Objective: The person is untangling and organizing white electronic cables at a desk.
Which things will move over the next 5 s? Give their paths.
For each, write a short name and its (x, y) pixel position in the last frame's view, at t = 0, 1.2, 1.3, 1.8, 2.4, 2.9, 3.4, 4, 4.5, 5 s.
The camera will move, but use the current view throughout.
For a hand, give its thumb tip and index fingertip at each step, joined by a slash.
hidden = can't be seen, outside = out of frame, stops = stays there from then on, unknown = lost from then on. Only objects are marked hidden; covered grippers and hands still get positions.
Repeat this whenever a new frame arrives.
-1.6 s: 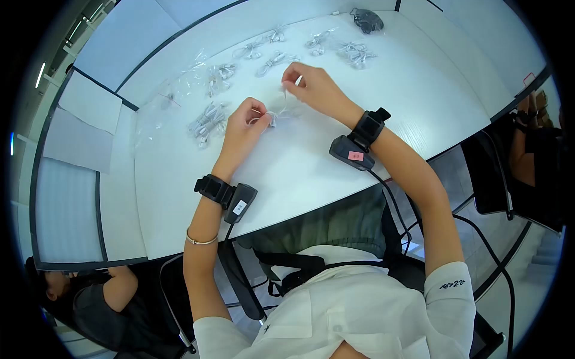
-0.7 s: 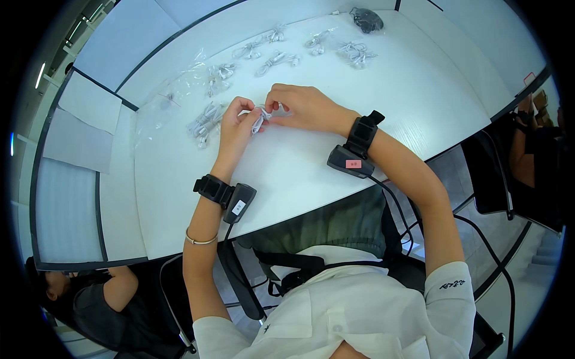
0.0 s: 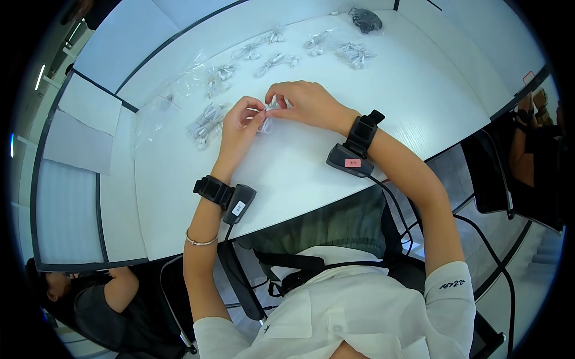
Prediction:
white cable: (268, 115) (266, 112) (264, 111) (264, 107) (264, 103) (250, 104) (247, 109) (321, 92) (296, 68) (289, 82)
left hand: (264, 113)/(262, 110) (266, 116)/(266, 105) (266, 117)/(267, 105) (260, 116)/(262, 96) (260, 111)/(256, 103) (252, 113)/(244, 103) (245, 118)/(239, 107) (243, 120)/(241, 99) (245, 116)/(240, 97) (264, 114)/(246, 82)
right hand: (272, 114)/(276, 102) (273, 114)/(277, 110) (272, 113)/(276, 110) (274, 103)/(269, 93) (284, 89)/(277, 85) (271, 119)/(274, 116) (268, 97)/(278, 106) (298, 48)/(292, 61) (299, 47)/(290, 48) (286, 69)/(284, 71)

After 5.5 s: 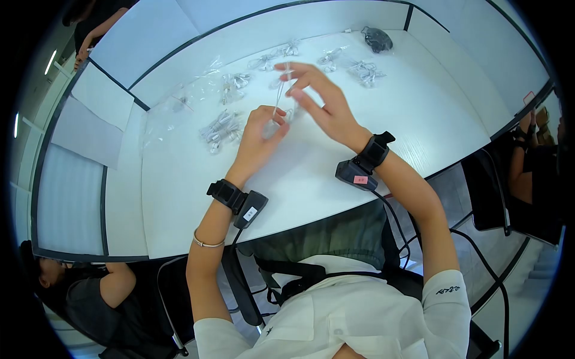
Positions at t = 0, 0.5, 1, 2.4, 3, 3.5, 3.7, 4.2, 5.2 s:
white cable: (280, 111) (270, 105) (266, 88) (288, 122) (306, 129) (309, 113) (308, 118) (314, 106) (328, 74)
left hand: (287, 129)/(283, 122) (264, 106)/(265, 116) (237, 106)/(241, 109) (202, 96)/(230, 99) (233, 103)/(229, 119) (140, 144)/(132, 162) (140, 150)/(135, 167) (162, 127)/(162, 138) (266, 122)/(269, 134)
right hand: (297, 92)/(295, 93) (331, 59)/(329, 57) (351, 51)/(352, 52) (444, 73)/(443, 74) (442, 75)/(441, 77) (462, 76)/(460, 78) (462, 79)/(462, 81) (425, 55)/(423, 47) (334, 71)/(330, 91)

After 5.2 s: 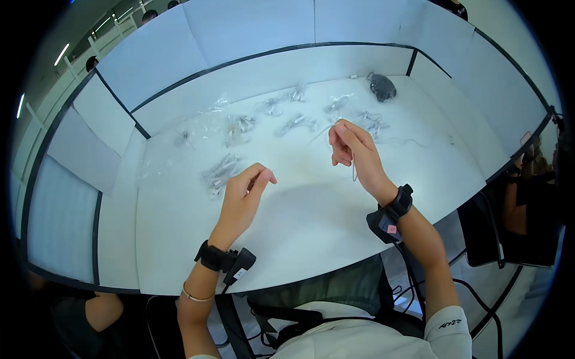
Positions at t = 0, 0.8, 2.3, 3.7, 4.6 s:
white cable: (334, 127) (326, 155) (331, 152) (326, 168) (301, 185)
left hand: (268, 173)/(271, 184) (267, 168)/(268, 172) (291, 187)/(299, 199) (261, 169)/(271, 177) (285, 183)/(291, 193)
right hand: (341, 125)/(335, 145) (298, 184)/(284, 183) (297, 191)/(296, 183) (292, 204)/(291, 201) (291, 198)/(290, 181)

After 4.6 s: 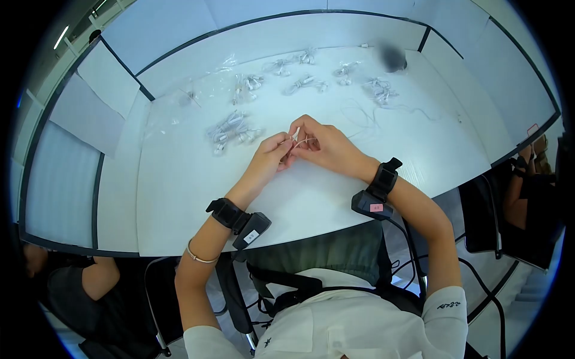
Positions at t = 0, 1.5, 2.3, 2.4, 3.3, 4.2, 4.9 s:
white cable: (307, 141) (320, 126) (315, 126) (313, 128) (317, 129) (307, 123) (315, 135)
left hand: (291, 138)/(297, 149) (281, 132)/(284, 145) (286, 134)/(296, 147) (287, 137)/(297, 151) (289, 132)/(297, 155) (283, 129)/(284, 147) (282, 128)/(283, 147)
right hand: (297, 153)/(296, 136) (309, 127)/(308, 127) (308, 129)/(303, 126) (308, 131)/(301, 125) (306, 131)/(305, 137) (312, 122)/(313, 134) (310, 127)/(310, 133)

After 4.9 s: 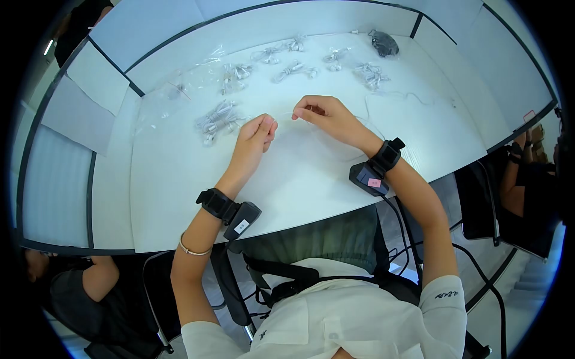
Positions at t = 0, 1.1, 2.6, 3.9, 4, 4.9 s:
white cable: (304, 121) (311, 134) (306, 113) (329, 101) (329, 102) (304, 117)
left hand: (270, 115)/(271, 134) (281, 129)/(275, 132) (269, 113)/(268, 133) (280, 123)/(280, 141) (276, 120)/(276, 138) (268, 115)/(271, 133)
right hand: (299, 113)/(299, 119) (303, 117)/(304, 123) (298, 107)/(290, 94) (300, 102)/(302, 102) (301, 103)/(302, 103) (306, 112)/(284, 99)

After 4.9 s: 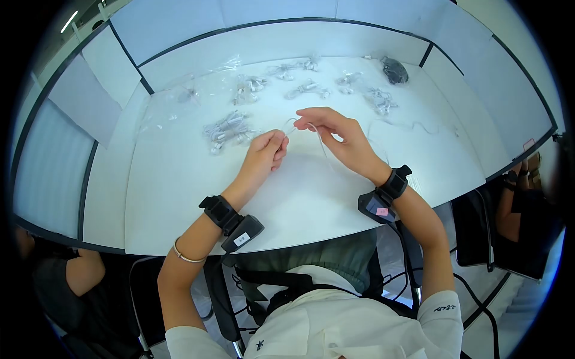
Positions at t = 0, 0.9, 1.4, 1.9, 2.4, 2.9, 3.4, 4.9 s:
white cable: (319, 136) (327, 140) (314, 150) (319, 152) (321, 145) (341, 162) (338, 135) (355, 118)
left hand: (283, 130)/(283, 149) (283, 133)/(280, 151) (285, 134)/(279, 149) (287, 137)/(282, 153) (284, 134)/(282, 150) (293, 140)/(287, 154) (282, 131)/(280, 150) (286, 130)/(283, 151)
right hand: (321, 131)/(302, 116) (315, 135)/(315, 137) (312, 137)/(309, 140) (313, 130)/(314, 143) (316, 129)/(315, 140) (318, 132)/(339, 139) (319, 131)/(314, 119) (324, 111)/(315, 114)

